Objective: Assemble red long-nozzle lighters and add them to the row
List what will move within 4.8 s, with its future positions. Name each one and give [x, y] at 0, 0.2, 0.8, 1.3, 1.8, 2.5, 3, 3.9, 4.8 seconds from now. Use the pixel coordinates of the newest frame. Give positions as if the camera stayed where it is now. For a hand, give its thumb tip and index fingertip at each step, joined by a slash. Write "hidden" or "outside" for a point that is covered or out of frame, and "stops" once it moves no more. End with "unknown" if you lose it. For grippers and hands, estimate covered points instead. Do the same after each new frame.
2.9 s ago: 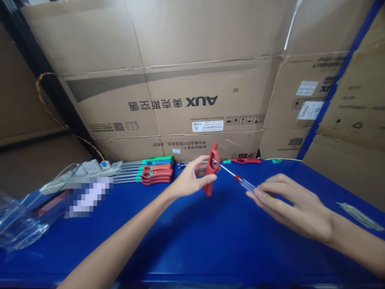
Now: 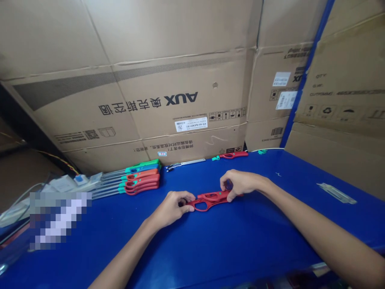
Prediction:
red lighter shell half (cover): [213, 195] [212, 189] [208, 191] [209, 192] [207, 194] [205, 195] stops
left hand: [195, 208]/[196, 201] [195, 207]/[195, 194] [190, 208]/[194, 210] [190, 201]/[191, 203] [187, 202]/[188, 204] [184, 202]/[185, 206] [184, 203]/[185, 206] stops
right hand: [229, 202]/[225, 194] [225, 190]/[223, 191] [214, 185]/[212, 188] [222, 199]/[218, 197] [222, 199]/[219, 201] [220, 199]/[219, 202] [219, 199]/[218, 203] stops

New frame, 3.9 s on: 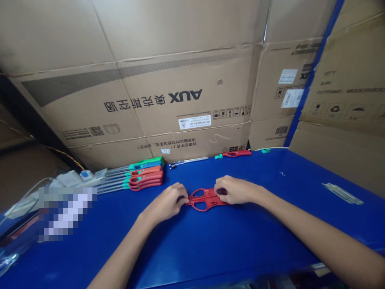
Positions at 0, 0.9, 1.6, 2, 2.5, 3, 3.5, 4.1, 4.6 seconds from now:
red lighter shell half (trigger side): [208, 204] [208, 204] [208, 206] [210, 207] [206, 209] [204, 207] [202, 207] [202, 207] [199, 209]
red lighter shell half (cover): [208, 193] [207, 194] [204, 192] [209, 195] [205, 197] [203, 196] [201, 196] [201, 195] [198, 197]
small screwdriver with translucent handle: [222, 192] [221, 193] hidden hidden hidden hidden [305, 164] hidden hidden
green plastic trigger: [266, 150] [266, 150] [266, 150] [266, 150] [266, 150] [266, 150] [266, 150] [266, 149] [227, 170]
left hand: [186, 199]/[188, 204] [185, 200]/[186, 205] [184, 203]/[185, 204] [200, 204]/[200, 205] [194, 206]/[195, 207] [192, 204]/[194, 205] [191, 204]/[192, 206] [189, 205]/[191, 207] [184, 201]/[186, 202]
right hand: [222, 196]/[220, 200] [220, 197]/[218, 201] [226, 178]/[222, 178] [229, 178]/[226, 178] [225, 183]/[223, 183] [237, 163]/[232, 158] [297, 167]/[298, 169] [262, 153]/[263, 150] [232, 173]/[231, 173]

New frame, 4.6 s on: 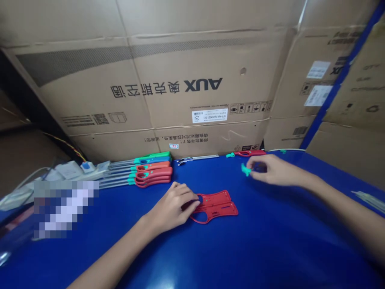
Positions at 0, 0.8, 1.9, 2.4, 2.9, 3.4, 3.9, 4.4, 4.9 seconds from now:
green plastic trigger: [245, 169] [208, 204] [205, 210] stops
left hand: [198, 202]/[200, 203] [203, 205]/[208, 202] [197, 207]/[199, 212] [195, 209]/[197, 213] stops
right hand: [251, 173]/[249, 173] [215, 206]/[208, 204] [215, 209]/[213, 212] [214, 210]/[211, 213] [215, 211]/[212, 214] [216, 210]/[214, 215] stops

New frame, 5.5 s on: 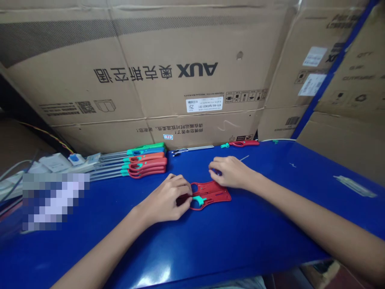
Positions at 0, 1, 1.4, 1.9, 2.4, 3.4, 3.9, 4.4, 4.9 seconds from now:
small screwdriver with translucent handle: [242, 159] hidden hidden hidden hidden [225, 191] [227, 192] [226, 195] [224, 199]
metal lighter nozzle with wires: [192, 149] [198, 156] [196, 160] [189, 186] [182, 177] [185, 189] [185, 191] [185, 193] [186, 195]
left hand: [191, 197]/[193, 200] [190, 199]/[190, 200] [191, 188]/[195, 175] [186, 184]/[193, 178] [185, 180]/[190, 172] [190, 196]/[191, 192] [190, 196]/[192, 195] [185, 198]/[189, 200] [194, 201]/[195, 198]
right hand: [211, 171]/[211, 172] [207, 161]/[206, 157] [208, 163]/[202, 162] [186, 186]/[185, 189] [212, 164]/[208, 162] [216, 190]/[210, 190] [217, 192]/[212, 194] [215, 195]/[211, 198] [216, 197]/[213, 203]

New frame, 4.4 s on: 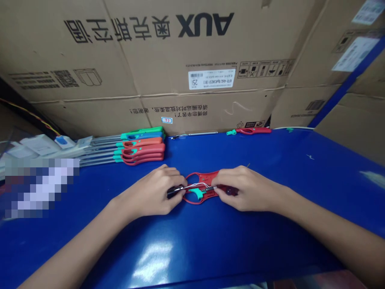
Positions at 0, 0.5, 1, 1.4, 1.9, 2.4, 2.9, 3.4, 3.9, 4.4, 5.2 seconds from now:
small screwdriver with translucent handle: [231, 190] [229, 193] [229, 195] [229, 194] [228, 195] [227, 195] [226, 196] [226, 197] [228, 192] [229, 190] [229, 196]
metal lighter nozzle with wires: [182, 189] [181, 191] [183, 195] [184, 194] [184, 195] [184, 195] stops
left hand: [183, 190]/[187, 193] [193, 195]/[194, 191] [201, 199]/[201, 195] [200, 196]/[199, 195] [199, 195]/[201, 195] [196, 195]/[205, 189] [196, 195]/[202, 195] [198, 197]/[202, 197] [195, 196]/[200, 196] stops

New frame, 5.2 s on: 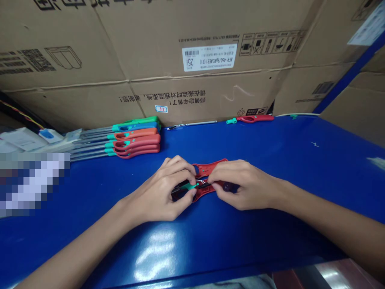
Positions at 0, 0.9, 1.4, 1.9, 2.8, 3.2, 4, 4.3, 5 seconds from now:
metal lighter nozzle with wires: [179, 189] [180, 192] [178, 189] [178, 190] [175, 188] [169, 190] [175, 189] [175, 191] [184, 190]
left hand: [193, 190]/[196, 189] [196, 193]/[198, 191] [192, 194]/[193, 187] [191, 195]/[192, 190] [187, 189]/[192, 184] [172, 191]/[176, 193] [177, 190]/[180, 196] [178, 191]/[179, 200] [187, 189]/[193, 193]
right hand: [218, 184]/[212, 191] [213, 187]/[208, 194] [212, 188]/[207, 194] [213, 189]/[209, 195] [216, 190]/[213, 191] [214, 196]/[209, 191] [217, 195]/[215, 192] [216, 196]/[210, 192] [214, 200]/[206, 201]

